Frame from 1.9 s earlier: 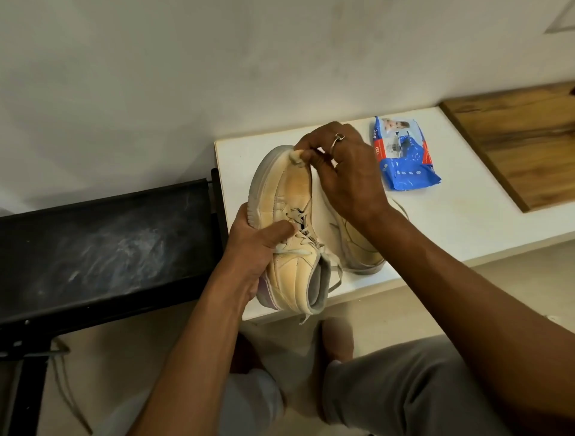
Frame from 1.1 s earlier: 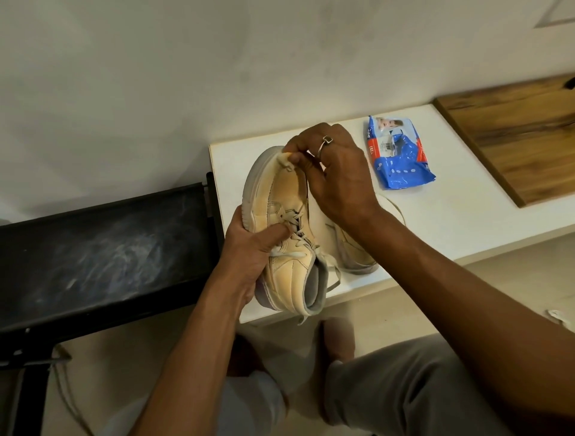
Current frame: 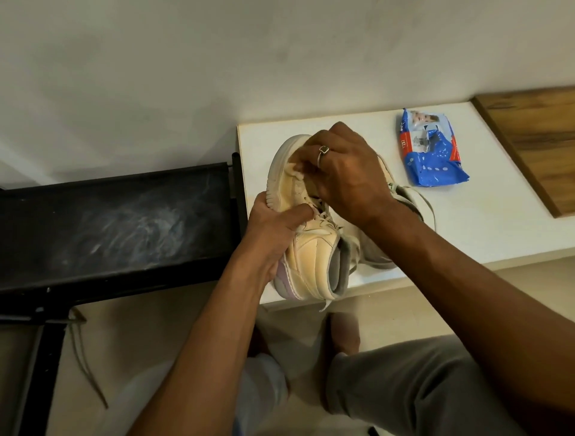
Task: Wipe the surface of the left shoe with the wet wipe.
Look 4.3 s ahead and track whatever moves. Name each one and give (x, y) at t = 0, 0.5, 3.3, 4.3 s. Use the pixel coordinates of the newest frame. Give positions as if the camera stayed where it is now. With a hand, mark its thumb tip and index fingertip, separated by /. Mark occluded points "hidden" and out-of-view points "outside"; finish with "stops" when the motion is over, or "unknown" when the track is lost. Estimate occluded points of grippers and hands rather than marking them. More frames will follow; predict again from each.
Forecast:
beige sneaker: (305, 223) (304, 238) (307, 243) (291, 202)
folded wet wipe: (293, 171) (288, 196) hidden (294, 204)
left hand: (315, 208)/(290, 192) (306, 198)/(284, 208) (291, 255)/(281, 262) (315, 231)/(257, 188)
right hand: (300, 159)/(298, 155) (291, 190)/(290, 188) (283, 228)/(273, 236) (295, 195)/(293, 195)

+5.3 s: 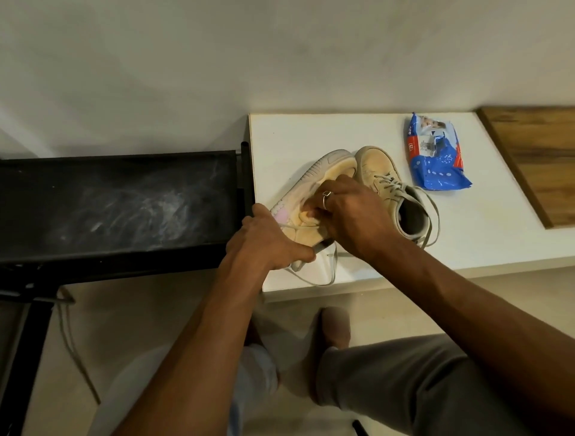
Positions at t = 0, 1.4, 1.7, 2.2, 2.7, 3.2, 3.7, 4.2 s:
beige sneaker: (301, 205) (302, 203) (301, 202) (303, 203) (300, 199) (299, 201) (299, 203) (302, 191)
folded wet wipe: (307, 217) (304, 214) (305, 205) (320, 176) (295, 210) (301, 202) (305, 204) (313, 194)
left hand: (314, 253)/(266, 215) (313, 255)/(267, 216) (310, 254)/(267, 216) (307, 249)/(265, 216) (308, 250)/(267, 217) (306, 249)/(266, 216) (309, 249)/(267, 215) (309, 226)/(267, 199)
right hand: (315, 213)/(309, 206) (316, 213)/(306, 206) (314, 198)/(305, 196) (325, 171)/(319, 166) (305, 205)/(298, 203) (307, 195)/(301, 195) (311, 198)/(304, 192) (315, 187)/(309, 185)

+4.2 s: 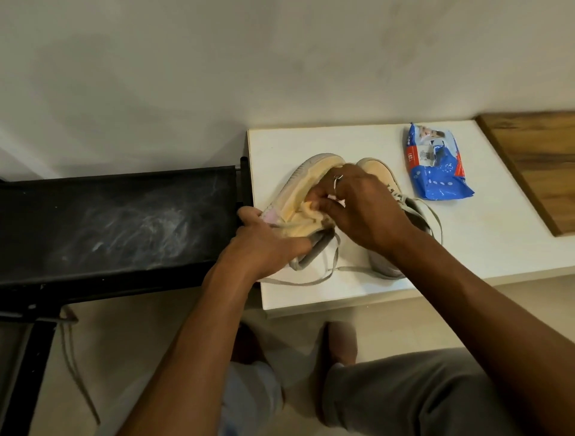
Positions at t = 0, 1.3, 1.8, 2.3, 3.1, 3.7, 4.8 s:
beige sneaker: (300, 207) (303, 182) (314, 178) (321, 176) (315, 170) stops
folded wet wipe: (311, 209) (305, 183) (329, 169) (340, 176) (324, 183) (323, 194) (334, 169)
left hand: (308, 242)/(266, 215) (324, 190)/(277, 126) (349, 204)/(286, 131) (359, 186)/(297, 134) (352, 179)/(288, 127) (353, 181)/(292, 129) (362, 183)/(289, 127)
right hand: (313, 203)/(307, 200) (317, 174)/(309, 170) (337, 161)/(331, 158) (347, 170)/(339, 167) (332, 178)/(333, 186) (334, 186)/(333, 187) (335, 155)/(336, 163)

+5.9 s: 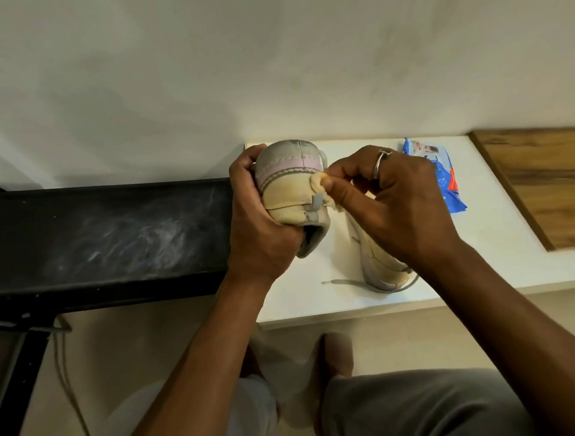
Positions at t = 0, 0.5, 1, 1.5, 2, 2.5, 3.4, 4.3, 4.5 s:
beige sneaker: (291, 191) (287, 191) (286, 194) (283, 193) (293, 196) (304, 198) (308, 198) (317, 196) (319, 200)
folded wet wipe: (320, 184) (318, 186) (315, 199) (306, 203) (306, 211) (312, 217) (313, 219) (345, 170) (346, 170)
left hand: (311, 197)/(264, 153) (294, 186)/(261, 153) (296, 189)/(261, 155) (304, 189)/(261, 155) (317, 194)/(275, 158) (333, 200)/(290, 162) (344, 204)/(305, 164) (334, 239)/(294, 175) (334, 244)/(297, 183)
right hand: (322, 179)/(322, 182) (325, 177)/(319, 172) (317, 197)/(315, 195) (310, 201)/(308, 197) (305, 207)/(308, 209) (313, 217)/(316, 217) (317, 222)/(317, 222) (348, 170)/(349, 167) (349, 169)/(348, 167)

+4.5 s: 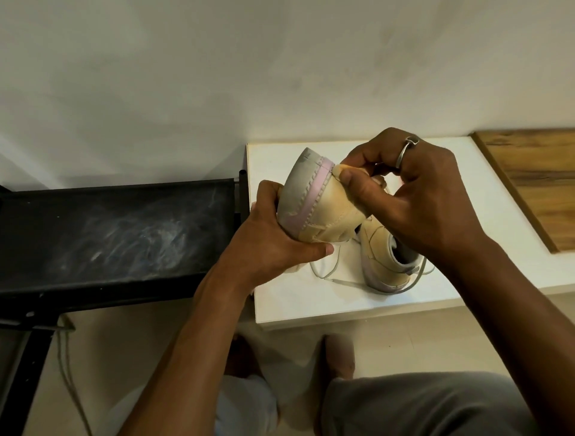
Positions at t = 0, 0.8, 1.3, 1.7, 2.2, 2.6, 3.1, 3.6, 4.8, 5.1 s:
beige sneaker: (318, 201) (303, 197) (306, 195) (306, 198) (297, 196) (280, 193) (287, 215) (293, 234) (284, 257) (284, 256)
folded wet wipe: (345, 171) (317, 174) (320, 155) (322, 170) (309, 181) (285, 211) (287, 188) (295, 194) (305, 221) (301, 231)
left hand: (334, 244)/(297, 183) (332, 217)/(290, 172) (332, 217)/(291, 174) (334, 215)/(292, 172) (325, 204)/(283, 171) (307, 224)/(268, 174) (313, 235)/(277, 183) (316, 248)/(301, 216) (285, 223)/(271, 235) (283, 224)/(270, 235)
right hand: (347, 170)/(346, 168) (328, 170)/(330, 169) (331, 151)/(332, 153) (331, 169)/(332, 168) (319, 182)/(320, 177) (292, 211)/(292, 202) (295, 188)/(296, 181) (299, 192)/(301, 188) (306, 218)/(308, 229) (301, 230)/(308, 240)

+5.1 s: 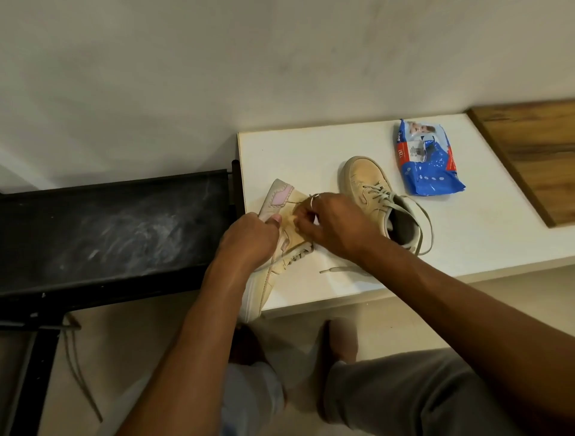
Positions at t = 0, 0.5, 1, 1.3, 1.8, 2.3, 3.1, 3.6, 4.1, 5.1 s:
folded wet wipe: (296, 218) (302, 208) (296, 205) (292, 210) (285, 217) (291, 207) (292, 209) (290, 208) (278, 233) (288, 227)
left hand: (276, 212)/(265, 224) (277, 212)/(266, 225) (276, 212)/(269, 223) (270, 205)/(267, 217) (269, 204)/(266, 217) (269, 205)/(267, 219) (266, 205)/(264, 219) (266, 205)/(265, 220) (267, 205)/(267, 218) (283, 204)/(263, 217)
right hand: (295, 217)/(303, 227) (303, 204)/(308, 214) (298, 202)/(305, 214) (281, 237)/(284, 241) (287, 214)/(294, 220) (296, 203)/(304, 212) (295, 206)/(304, 217) (295, 209)/(301, 219) (282, 234)/(290, 239) (288, 226)/(295, 229)

